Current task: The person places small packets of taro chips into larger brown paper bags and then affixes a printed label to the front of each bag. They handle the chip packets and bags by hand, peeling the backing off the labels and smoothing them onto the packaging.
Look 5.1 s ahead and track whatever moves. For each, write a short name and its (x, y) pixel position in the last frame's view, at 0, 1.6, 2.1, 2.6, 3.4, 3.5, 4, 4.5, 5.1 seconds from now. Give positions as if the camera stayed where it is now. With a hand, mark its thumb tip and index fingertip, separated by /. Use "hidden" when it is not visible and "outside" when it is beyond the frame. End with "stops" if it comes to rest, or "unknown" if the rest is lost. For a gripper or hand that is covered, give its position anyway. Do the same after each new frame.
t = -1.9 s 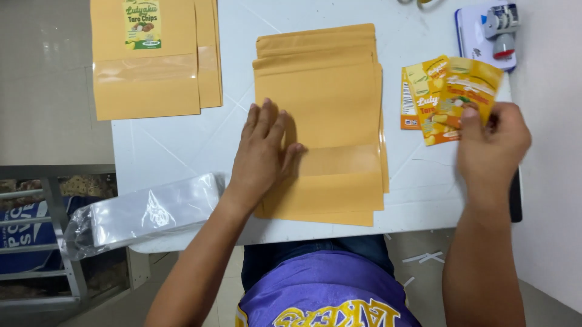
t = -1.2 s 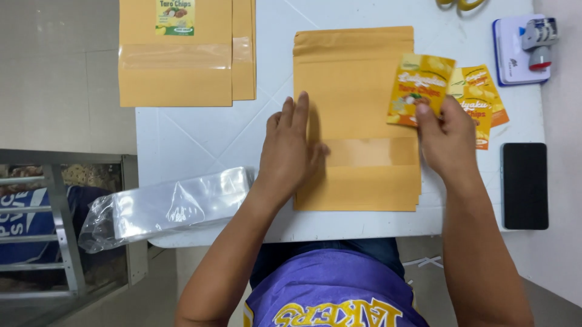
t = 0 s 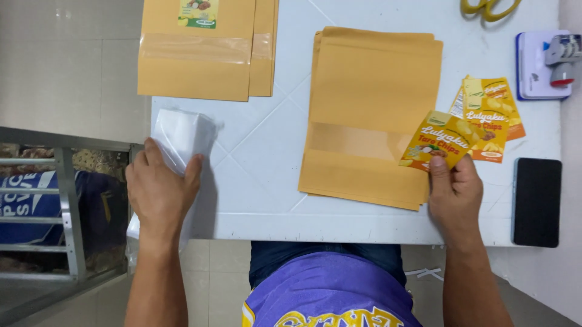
yellow taro chips label: (440, 143) (443, 147) (436, 145) (450, 148) (346, 176) (322, 161) (317, 189) (348, 173) (338, 177)
brown paper pouch with window: (371, 120) (371, 120) (371, 120) (371, 120) (371, 120) (371, 120) (359, 148) (354, 141) (354, 141)
left hand: (197, 157)/(144, 141) (322, 296)/(307, 296) unknown
right hand: (437, 158)/(436, 152) (441, 162)/(439, 150) (437, 159)/(430, 152) (445, 164)/(442, 156) (374, 180)/(376, 169) (402, 160)/(411, 148) (401, 187)/(420, 169) (380, 172)/(384, 152) (374, 179)/(384, 160)

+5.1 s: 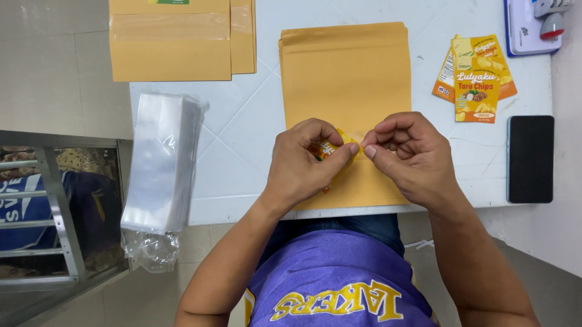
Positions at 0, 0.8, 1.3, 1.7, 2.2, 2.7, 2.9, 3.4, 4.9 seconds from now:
yellow taro chips label: (333, 151) (335, 145) (335, 142) (335, 141) (336, 140) (336, 139) (334, 138) (334, 138) (341, 110)
left hand: (354, 148)/(341, 146) (358, 143)/(339, 141) (359, 139)/(339, 140) (356, 136)/(338, 140) (358, 135)/(339, 139) (359, 136)/(340, 136) (358, 136)/(338, 135) (357, 134)/(338, 134) (359, 133)/(358, 138)
right hand: (369, 150)/(378, 129) (368, 145)/(382, 130) (368, 141)/(386, 125) (364, 139)/(382, 123) (366, 140)/(389, 125) (367, 138)/(395, 125) (369, 140)/(395, 126) (367, 138)/(393, 122) (370, 133)/(399, 129)

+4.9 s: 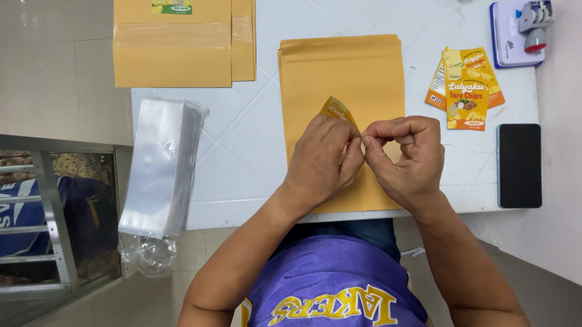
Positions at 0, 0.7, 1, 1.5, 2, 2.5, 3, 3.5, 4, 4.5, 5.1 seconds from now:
yellow taro chips label: (338, 115) (351, 158) (348, 137) (359, 107) (346, 103) stops
left hand: (355, 137)/(355, 142) (336, 142)/(338, 142) (349, 143)/(349, 133) (351, 113)/(332, 67) (337, 109)/(329, 103) (334, 114)/(331, 109) (338, 118)/(334, 106) (339, 119)/(334, 105) (339, 119)/(336, 104) (337, 121)/(337, 106) (335, 118)/(332, 113)
right hand: (366, 137)/(394, 133) (359, 137)/(348, 132) (352, 151)/(343, 150) (368, 109)/(369, 113) (349, 108)/(365, 108) (353, 112)/(368, 106) (355, 111)/(368, 110) (354, 110)/(368, 109) (355, 111)/(369, 109) (355, 112)/(368, 110) (344, 90)/(376, 88)

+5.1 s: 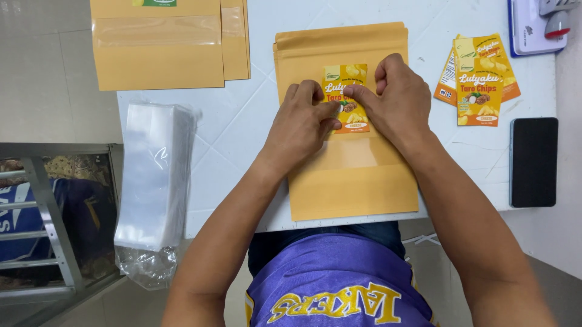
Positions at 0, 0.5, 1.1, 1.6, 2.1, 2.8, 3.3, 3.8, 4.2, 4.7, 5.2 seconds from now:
yellow taro chips label: (346, 99) (346, 99) (346, 99) (346, 99) (346, 99) (347, 99) (352, 70) (345, 101) (341, 98) (341, 87) (346, 101)
white label backing paper: hidden hidden hidden hidden hidden hidden (356, 91) (275, 172) (275, 165) (282, 117) (415, 19)
left hand: (338, 118)/(334, 113) (338, 119)/(334, 113) (337, 119)/(332, 116) (337, 119)/(333, 114) (338, 120)/(334, 113) (317, 108)/(311, 70) (335, 101)/(312, 43) (263, 180)/(242, 140) (256, 176)/(239, 151) (266, 146)/(258, 129) (327, 141)/(328, 118)
right hand: (347, 87)/(381, 84) (347, 77)/(383, 80) (371, 53)/(394, 64) (366, 57)/(391, 61) (349, 60)/(383, 65) (370, 63)/(386, 71) (391, 78)/(383, 74) (329, 123)/(367, 82) (324, 133)/(341, 90) (329, 125)/(325, 99) (427, 47)/(434, 59)

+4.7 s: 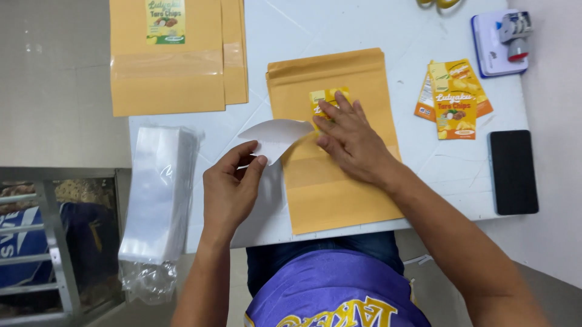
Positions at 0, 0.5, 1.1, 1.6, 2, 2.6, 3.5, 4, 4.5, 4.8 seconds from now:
yellow taro chips label: (328, 108) (333, 120) (333, 120) (333, 120) (333, 120) (350, 124) (207, 16) (189, 39) stops
brown paper pouch with window: (335, 147) (337, 147) (339, 148) (339, 148) (339, 148) (354, 147) (209, 40) (181, 54) stops
pack of clear plastic bags: (158, 203) (158, 203) (158, 203) (158, 203) (158, 203) (158, 203) (158, 203) (158, 203) (158, 203) (179, 199)
white label backing paper: (276, 135) (389, 49) (428, 41) stops
left hand: (260, 160)/(254, 146) (316, 155)/(316, 134) (342, 183)/(324, 147) (341, 179)/(321, 145) (331, 173)/(316, 149) (296, 154)/(276, 137) (161, 74)/(131, 33) (211, 95)/(205, 75) (268, 137)/(267, 116) (221, 192)/(180, 141)
right hand: (318, 141)/(314, 119) (400, 72)/(407, 81) (401, 143)/(412, 127) (335, 148)/(345, 112) (368, 110)/(388, 81) (406, 155)/(418, 146) (426, 145)/(428, 139) (438, 150)/(445, 144) (457, 125)/(479, 116) (450, 131)/(483, 113)

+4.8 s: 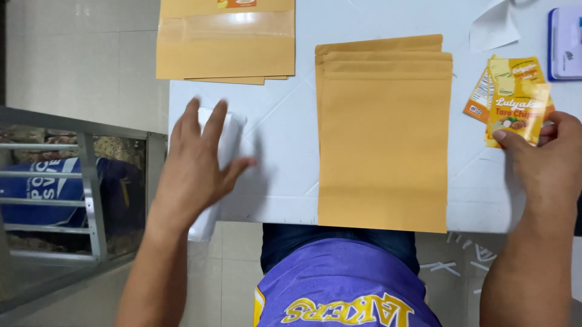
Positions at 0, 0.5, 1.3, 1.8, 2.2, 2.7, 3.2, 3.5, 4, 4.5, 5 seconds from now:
pack of clear plastic bags: (216, 159) (206, 149) (195, 164) stops
yellow taro chips label: (517, 111) (512, 115) (465, 140) (475, 145) (527, 131) (507, 136) (451, 115) (455, 138) (419, 148) (369, 183) (365, 183)
stack of brown paper pouches: (385, 141) (385, 141) (383, 140) (383, 138) (382, 130) (347, 111) (386, 136) (386, 133) (378, 130) stops
left hand: (253, 161)/(222, 104) (220, 142)/(193, 109) (337, 163)/(318, 134) (347, 175)/(321, 137) (365, 220)/(382, 192) (313, 172)/(308, 152) (357, 273)/(365, 259) (344, 200)/(318, 158) (374, 172)/(355, 148) (388, 175)/(377, 172) (386, 182)/(376, 178)
right hand: (500, 133)/(543, 118) (511, 128)/(526, 122) (465, 152)/(464, 148) (468, 161)/(468, 151) (518, 158)/(499, 125) (501, 153)/(489, 133) (451, 125)/(453, 132) (455, 149)/(457, 143) (423, 157)/(420, 156) (396, 182)/(399, 163) (399, 183)/(411, 167)

